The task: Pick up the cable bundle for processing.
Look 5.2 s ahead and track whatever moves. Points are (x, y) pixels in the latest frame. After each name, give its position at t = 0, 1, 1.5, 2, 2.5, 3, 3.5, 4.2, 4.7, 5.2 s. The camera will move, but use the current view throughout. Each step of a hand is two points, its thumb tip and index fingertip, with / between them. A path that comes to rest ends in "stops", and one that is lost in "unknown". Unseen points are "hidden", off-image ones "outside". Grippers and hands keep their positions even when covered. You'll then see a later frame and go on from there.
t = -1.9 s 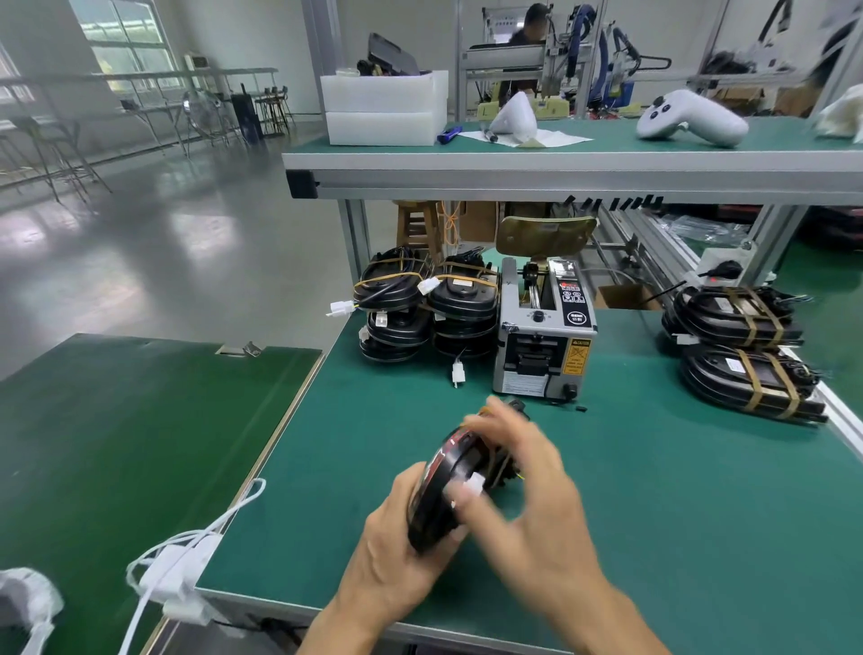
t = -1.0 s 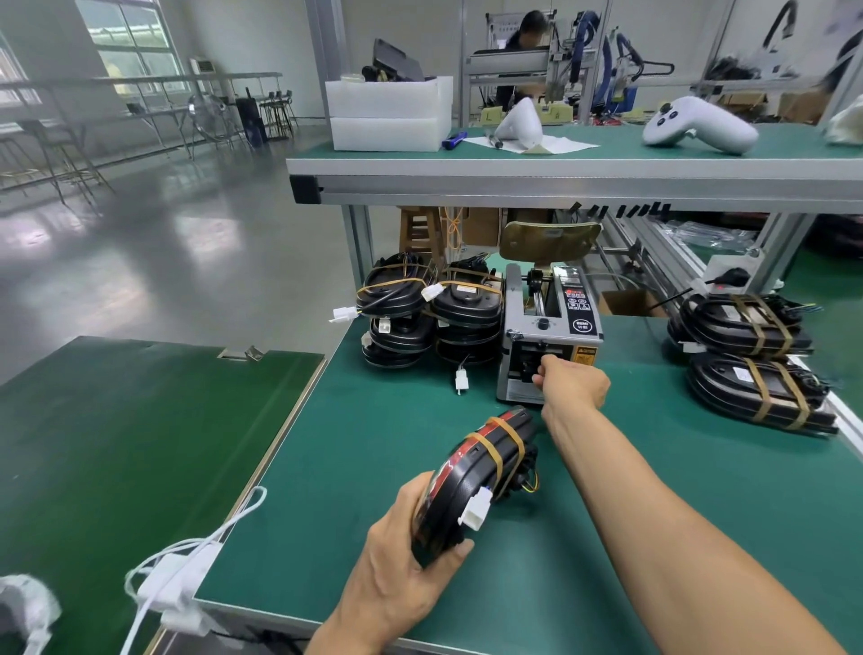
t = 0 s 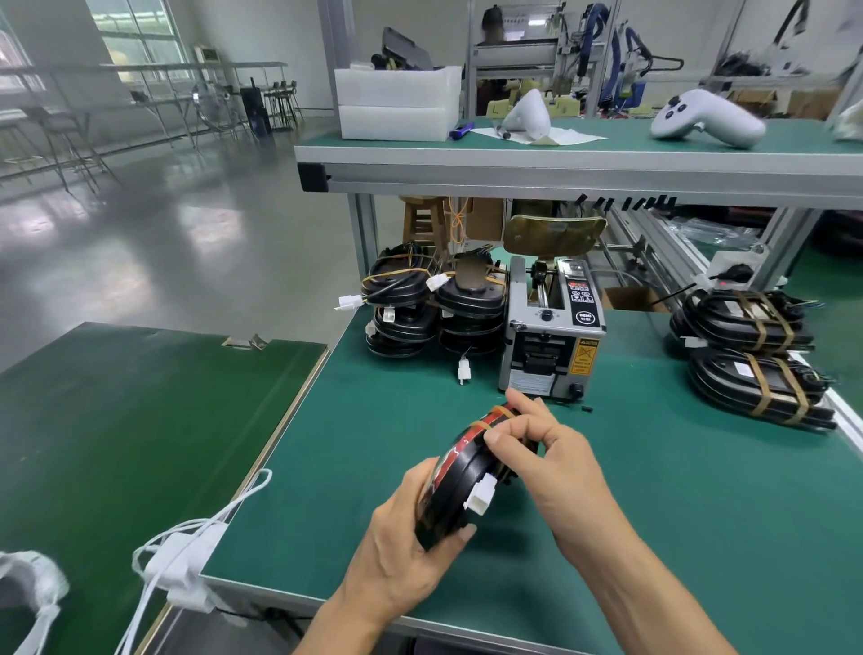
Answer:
left hand: (472, 518)/(449, 454) (474, 521)/(449, 456) (472, 523)/(449, 456) (472, 526)/(447, 456) (473, 524)/(448, 456) (473, 527)/(451, 459) (470, 522)/(449, 456) (471, 541)/(475, 485) (490, 559)/(476, 472) (486, 560)/(474, 474)
right hand: (483, 437)/(484, 448) (487, 441)/(489, 450) (488, 445)/(488, 453) (491, 447)/(487, 452) (482, 436)/(489, 430) (469, 442)/(490, 419) (528, 399)/(537, 388) (562, 381)/(552, 381) (550, 356)/(542, 362) (545, 349)/(554, 360)

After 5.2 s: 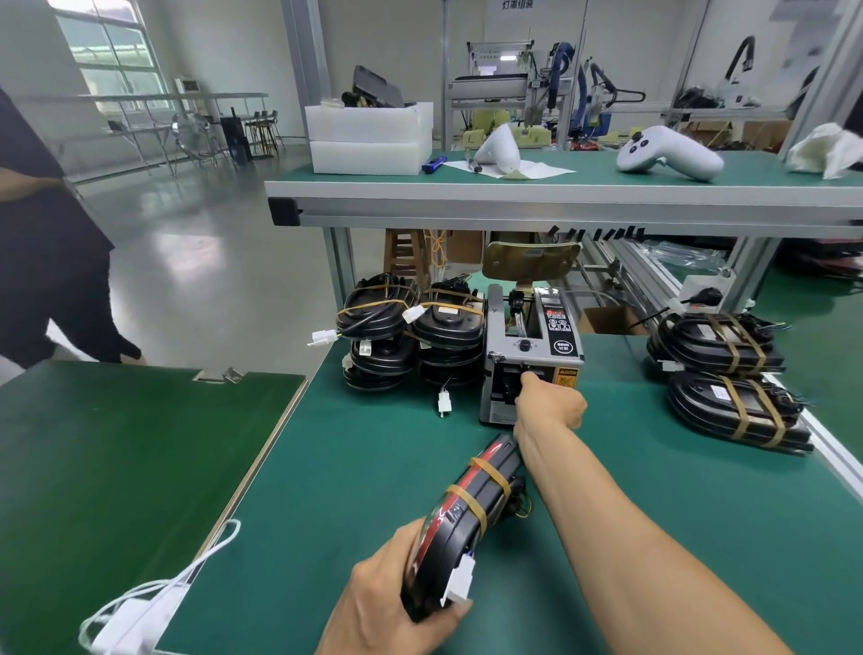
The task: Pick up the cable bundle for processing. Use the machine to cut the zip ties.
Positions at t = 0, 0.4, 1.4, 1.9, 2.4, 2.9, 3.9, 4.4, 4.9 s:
left hand: (469, 616)/(454, 521) (467, 607)/(451, 519) (465, 605)/(446, 523) (464, 603)/(447, 524) (469, 600)/(450, 522) (466, 601)/(451, 525) (470, 603)/(460, 522) (468, 613)/(434, 494) (447, 601)/(438, 542)
right hand: (525, 379)/(534, 390) (533, 403)/(532, 411) (510, 441)/(510, 445) (509, 442)/(511, 446) (511, 446)/(514, 454) (509, 443)/(518, 438) (482, 461)/(491, 452) (447, 485)/(480, 427) (549, 407)/(540, 404)

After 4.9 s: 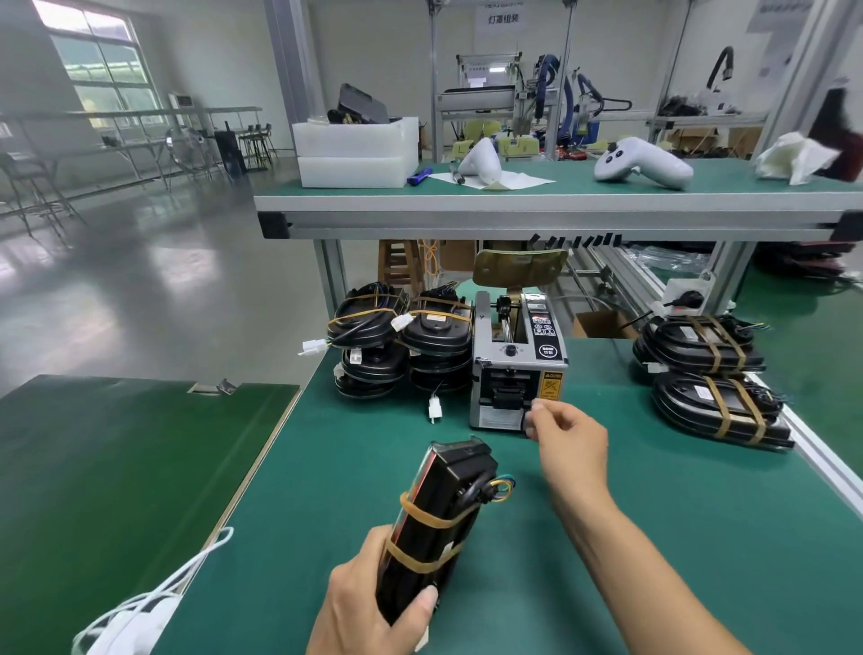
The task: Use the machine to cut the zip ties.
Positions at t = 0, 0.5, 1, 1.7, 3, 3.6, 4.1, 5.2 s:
left hand: (434, 601)/(426, 543) (434, 616)/(418, 559) (428, 611)/(419, 552) (421, 605)/(414, 565) stops
right hand: (534, 410)/(526, 408) (516, 397)/(506, 404) (512, 388)/(512, 392) (519, 421)/(518, 426) (483, 465)/(473, 468) (478, 467)/(472, 476) (481, 466)/(471, 475) (468, 456)/(487, 447)

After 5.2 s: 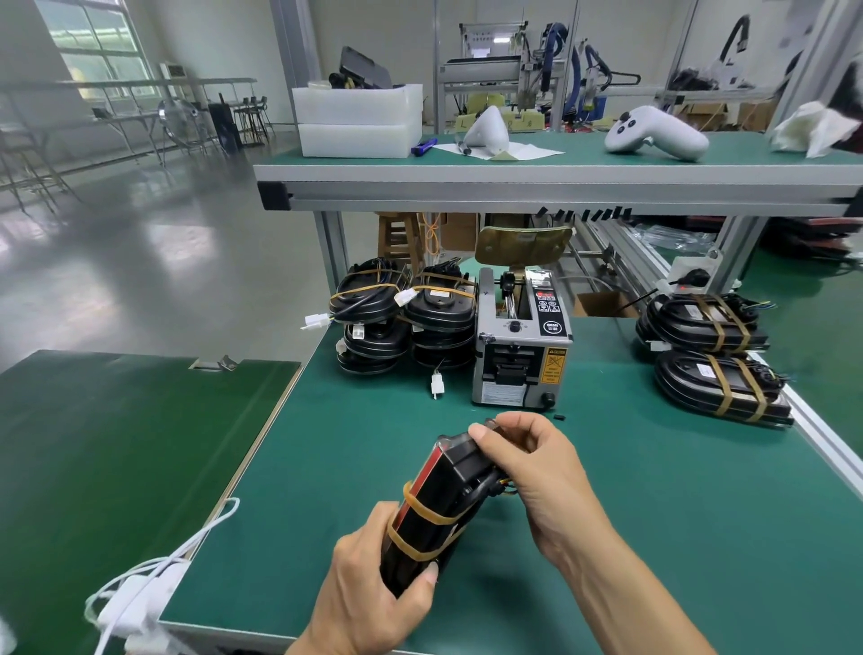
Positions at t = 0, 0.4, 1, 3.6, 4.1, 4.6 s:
black oval lamp unit with rubber bands: (440, 509) (436, 487) (422, 441) (423, 428) stops
black oval lamp unit with rubber bands: (707, 323) (707, 323) (707, 323) hidden hidden (638, 443)
left hand: (427, 569)/(419, 538) (419, 543)/(403, 499) (387, 437)/(376, 472) unknown
right hand: (472, 428)/(491, 420) (510, 432)/(496, 408) (456, 401)/(451, 393) unknown

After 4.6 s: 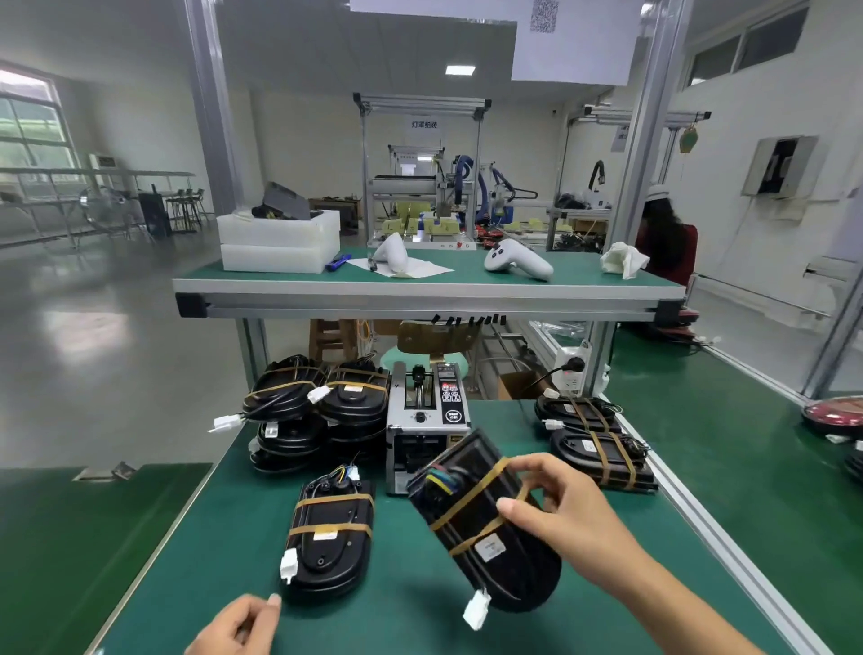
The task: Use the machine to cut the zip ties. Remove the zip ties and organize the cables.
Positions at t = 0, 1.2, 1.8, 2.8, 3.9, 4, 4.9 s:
black oval lamp unit with rubber bands: (485, 523) (367, 598) (360, 600) (356, 605) (343, 602) stops
left hand: (279, 608)/(273, 642) (288, 640)/(307, 628) outside/(315, 611) outside/(323, 605) outside/(324, 602) outside/(327, 605) outside/(338, 619)
right hand: (500, 510)/(503, 473) (376, 595)/(364, 544) (371, 597)/(358, 547) (396, 594)/(397, 538) (399, 596)/(395, 536) (399, 603)/(400, 537) (430, 455)/(420, 459)

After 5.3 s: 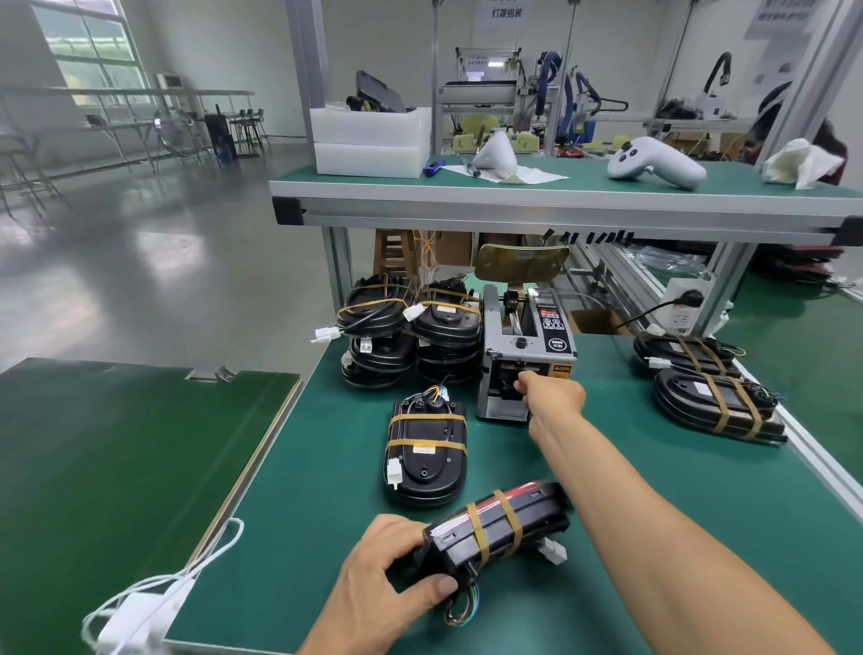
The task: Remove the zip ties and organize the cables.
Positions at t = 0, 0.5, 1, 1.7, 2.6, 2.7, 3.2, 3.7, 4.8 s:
small piece of black tape: hidden hidden hidden hidden hidden hidden hidden (532, 418) (577, 413)
right hand: (519, 385)/(521, 384) (521, 376)/(525, 380) (519, 382)/(527, 383) (534, 389)/(532, 388) (518, 380)/(521, 382) (517, 380)/(519, 382) (514, 383)/(517, 387) (533, 427)/(532, 430) (584, 413)/(581, 420)

